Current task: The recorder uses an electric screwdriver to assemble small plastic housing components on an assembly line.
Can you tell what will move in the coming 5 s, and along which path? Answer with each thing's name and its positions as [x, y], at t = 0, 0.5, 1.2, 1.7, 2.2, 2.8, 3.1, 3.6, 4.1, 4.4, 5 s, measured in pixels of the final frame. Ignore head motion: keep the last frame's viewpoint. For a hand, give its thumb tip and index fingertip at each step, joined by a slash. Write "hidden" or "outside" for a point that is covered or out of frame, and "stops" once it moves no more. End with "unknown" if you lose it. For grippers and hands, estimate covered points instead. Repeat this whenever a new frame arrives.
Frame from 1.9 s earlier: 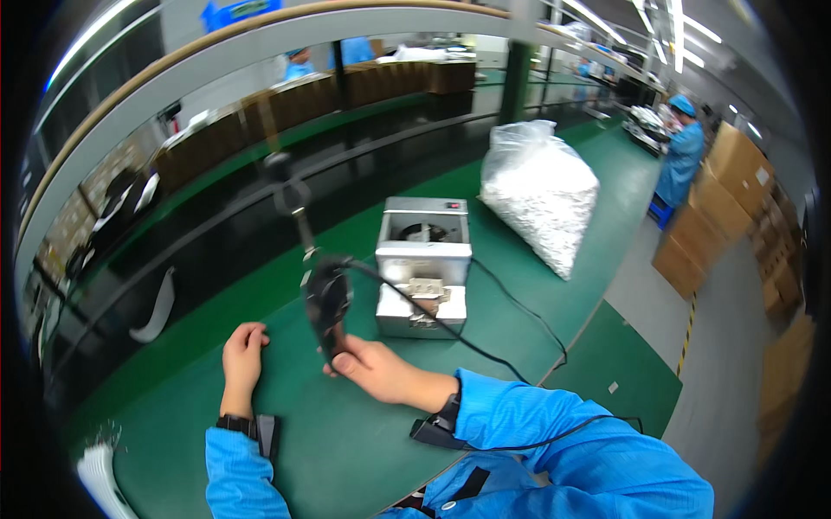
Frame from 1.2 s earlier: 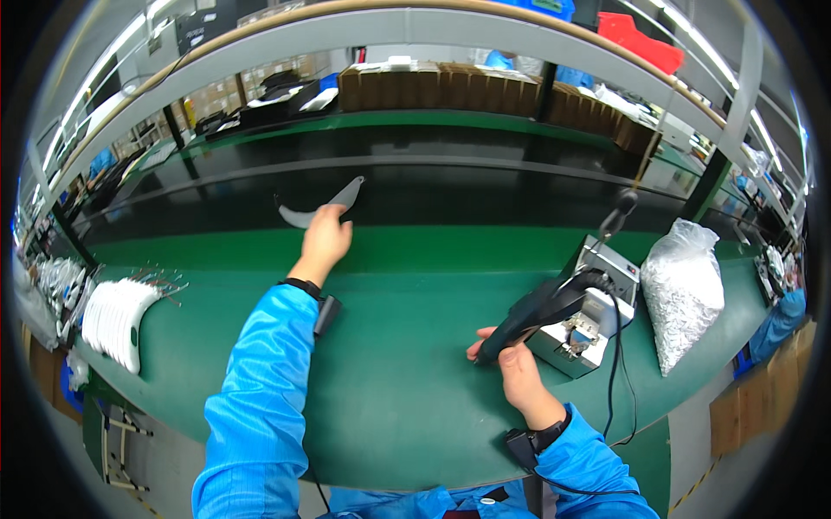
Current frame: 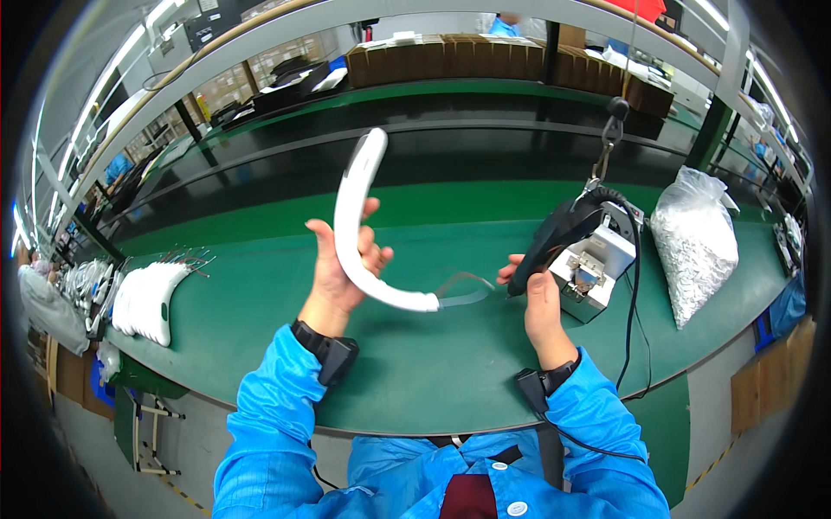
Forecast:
black electric screwdriver: [553, 241] [554, 241] [601, 270] [661, 239] [624, 223] [563, 282] [555, 282] stops
curved white plastic housing with wires: [348, 234] [392, 294] [396, 313] [500, 283] [483, 295] [469, 304] [470, 306] [477, 301] stops
left hand: [307, 220]/[372, 204] [367, 270]/[408, 265] [388, 256]/[397, 229] [530, 221]/[542, 231] [544, 242]/[542, 244] [541, 237]/[542, 244] [541, 234]/[541, 241] [531, 219]/[532, 230] stops
right hand: [537, 275]/[514, 259] [534, 278]/[515, 258] [598, 294]/[583, 243] [678, 226]/[653, 202] [606, 199]/[603, 211] [545, 279]/[544, 266] [530, 281]/[534, 267] [524, 279]/[529, 266] [512, 285]/[524, 273] [506, 289]/[518, 276] [512, 284]/[522, 274]

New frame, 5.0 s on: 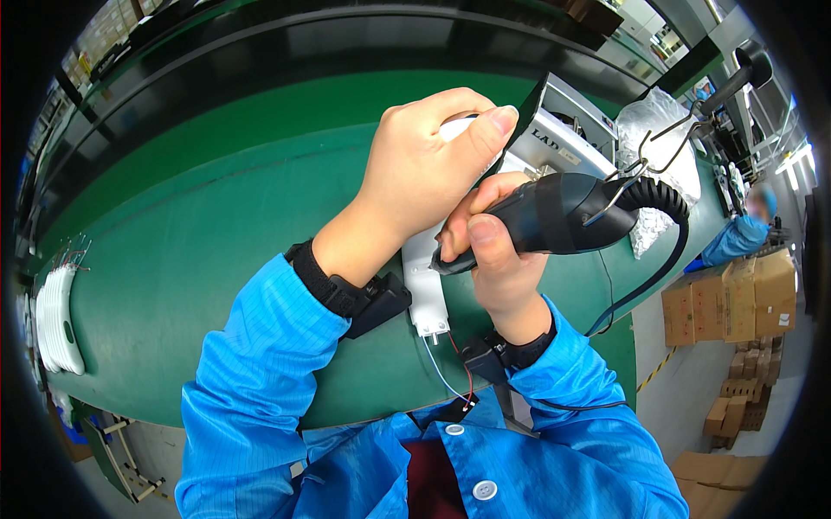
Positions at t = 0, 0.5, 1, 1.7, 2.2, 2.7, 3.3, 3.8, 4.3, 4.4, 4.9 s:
black electric screwdriver: [539, 219] [538, 217] [674, 177] [552, 225] [506, 206] [507, 203] [604, 236] [526, 177] [486, 176] [520, 156] [516, 143]
curved white plastic housing with wires: [421, 252] [425, 255] [418, 261] [390, 255] [382, 253] [385, 250] [460, 271] [269, 50] stops
left hand: [505, 119]/[497, 134] [512, 122]/[502, 136] [507, 127]/[500, 135] [474, 101]/[486, 127] [470, 92]/[482, 123] [465, 90]/[480, 118] [402, 164]/[391, 131] [323, 141]/[323, 129] [366, 174]/[369, 171] [379, 167]/[381, 166] [382, 167]/[385, 166]
right hand: [469, 224]/[479, 202] [467, 223]/[476, 197] [668, 141]/[653, 142] [512, 226]/[506, 187] [447, 216]/[445, 193] [446, 212]/[445, 188] [577, 278]/[530, 218] [481, 175]/[492, 164] [493, 222]/[446, 157] [511, 206]/[451, 158] [511, 171]/[461, 152]

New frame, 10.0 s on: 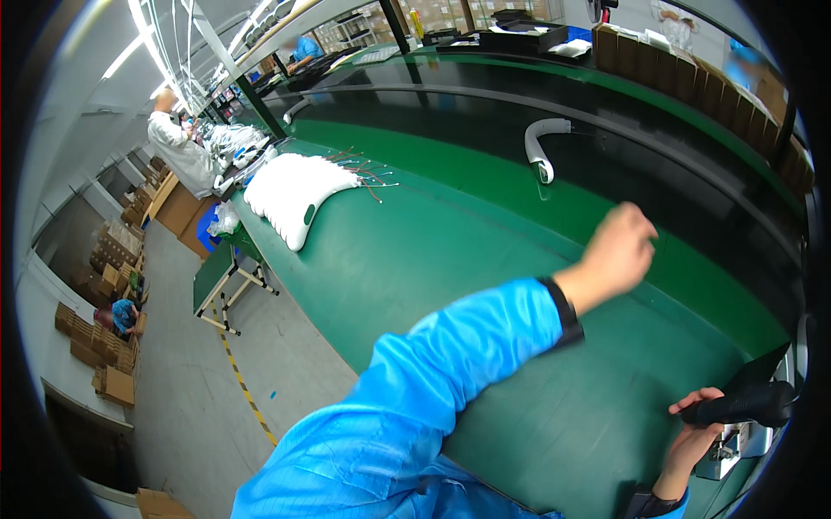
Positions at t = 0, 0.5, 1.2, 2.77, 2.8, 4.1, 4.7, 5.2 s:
black electric screwdriver: [738, 407] [741, 404] [742, 389] [738, 390] [738, 390] [748, 416] hidden hidden
curved white plastic housing with wires: [534, 139] [555, 142] [679, 294] [644, 408] [645, 409] [625, 379] hidden hidden
left hand: [646, 248]/[649, 236] [575, 188]/[569, 171] [626, 235]/[619, 222] [642, 321]/[634, 279] [642, 321]/[634, 279] [571, 248]/[600, 244] [744, 359]/[739, 361] unknown
right hand: [723, 429]/[704, 390] [724, 427]/[706, 386] [724, 418]/[705, 379] [724, 415]/[704, 380] [724, 415]/[704, 380] [722, 458]/[718, 393] unknown

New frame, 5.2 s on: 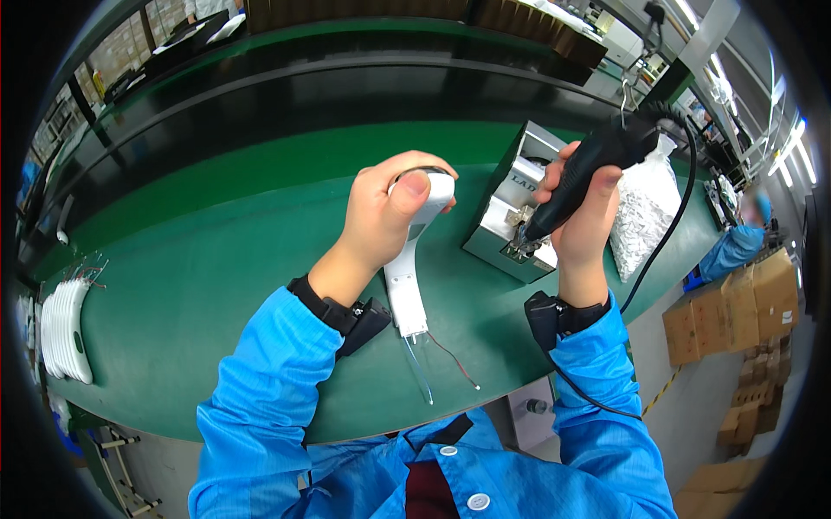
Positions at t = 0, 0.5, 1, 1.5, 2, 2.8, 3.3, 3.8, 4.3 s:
black electric screwdriver: [588, 173] [510, 219] [493, 226] [483, 227] [509, 236] [470, 221] [598, 209] [570, 176] [469, 219]
curved white plastic housing with wires: [395, 271] [378, 269] [377, 303] [373, 307] [381, 254] [370, 272] [378, 262] [378, 261] [363, 269]
right hand: [622, 176]/[564, 153] [562, 249]/[469, 194] [540, 247]/[473, 196] [526, 239]/[464, 196] [554, 282]/[462, 210] [502, 257]/[432, 206] [654, 238]/[581, 177] [595, 177]/[540, 168] [517, 255]/[425, 198]

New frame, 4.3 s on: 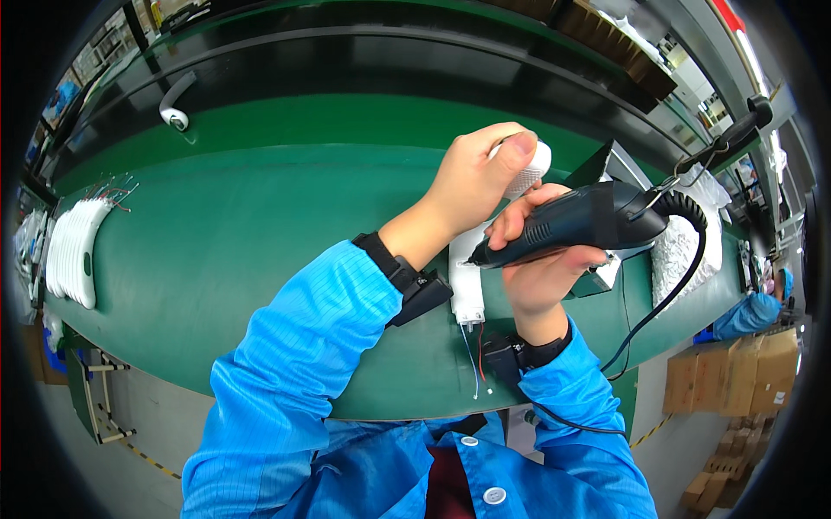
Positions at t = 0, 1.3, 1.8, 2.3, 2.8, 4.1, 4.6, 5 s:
black electric screwdriver: [571, 223] [607, 240] [607, 238] [647, 241] [675, 272] [610, 258] [581, 252] [643, 262]
curved white plastic housing with wires: [466, 249] [384, 42] [435, 45] stops
curved white plastic housing with wires: [170, 103] [170, 103] [212, 55] outside [549, 281] [485, 268] [476, 274] [484, 267]
left hand: [528, 134]/[536, 156] [394, 97]/[371, 77] [245, 106]/[238, 99] [278, 36]/[282, 35] [501, 145]/[464, 164] [569, 173]/[562, 190] [566, 176]/[556, 194] [566, 172]/[559, 185]
right hand: [614, 270]/[525, 190] [637, 276]/[593, 213] [626, 276]/[577, 211] [672, 272]/[624, 208] [696, 303]/[658, 237] [648, 308]/[564, 226] [613, 301]/[528, 235] [687, 318]/[616, 233]

